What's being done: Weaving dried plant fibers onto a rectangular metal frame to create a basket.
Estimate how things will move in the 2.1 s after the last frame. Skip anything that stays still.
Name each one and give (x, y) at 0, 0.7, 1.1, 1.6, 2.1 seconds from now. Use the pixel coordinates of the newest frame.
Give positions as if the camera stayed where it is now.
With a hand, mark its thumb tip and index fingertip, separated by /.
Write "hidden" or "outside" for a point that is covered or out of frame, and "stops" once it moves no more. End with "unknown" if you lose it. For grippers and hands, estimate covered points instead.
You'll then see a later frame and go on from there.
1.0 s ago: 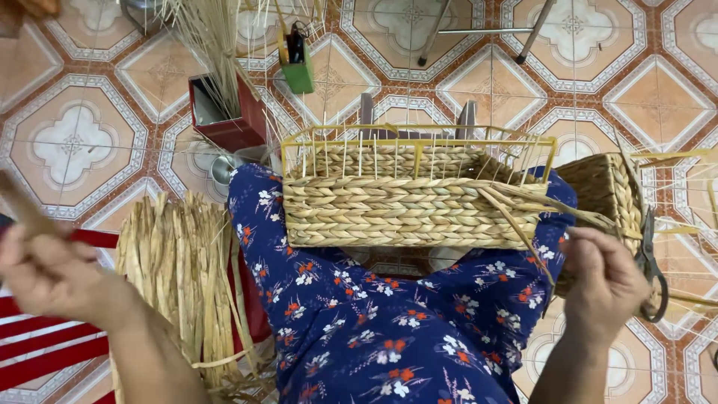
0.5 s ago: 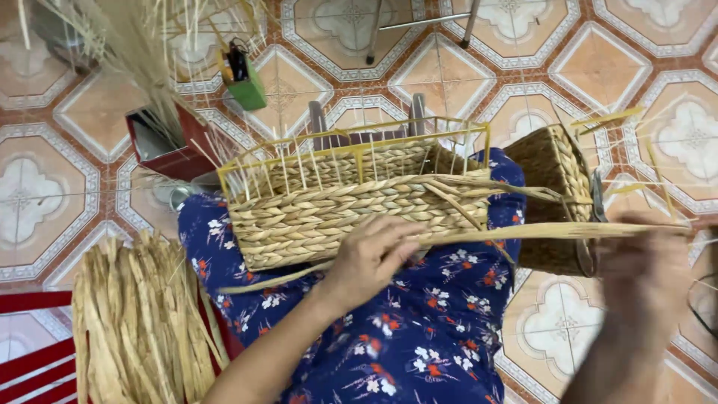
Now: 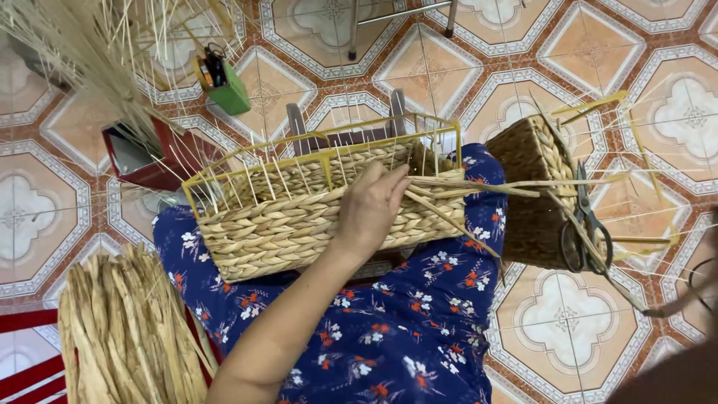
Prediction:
long dried fiber strand: (550, 189) (546, 181) (520, 166) (558, 167) (542, 213)
left hand: (409, 185)/(406, 170) (407, 201)/(403, 197) (409, 173)/(403, 165) (418, 177)/(411, 176) (428, 178)/(428, 179)
right hand: (685, 246)/(682, 237) (415, 190)/(412, 170) (426, 221)/(443, 195) (451, 176)/(453, 170) (436, 205)/(440, 199)

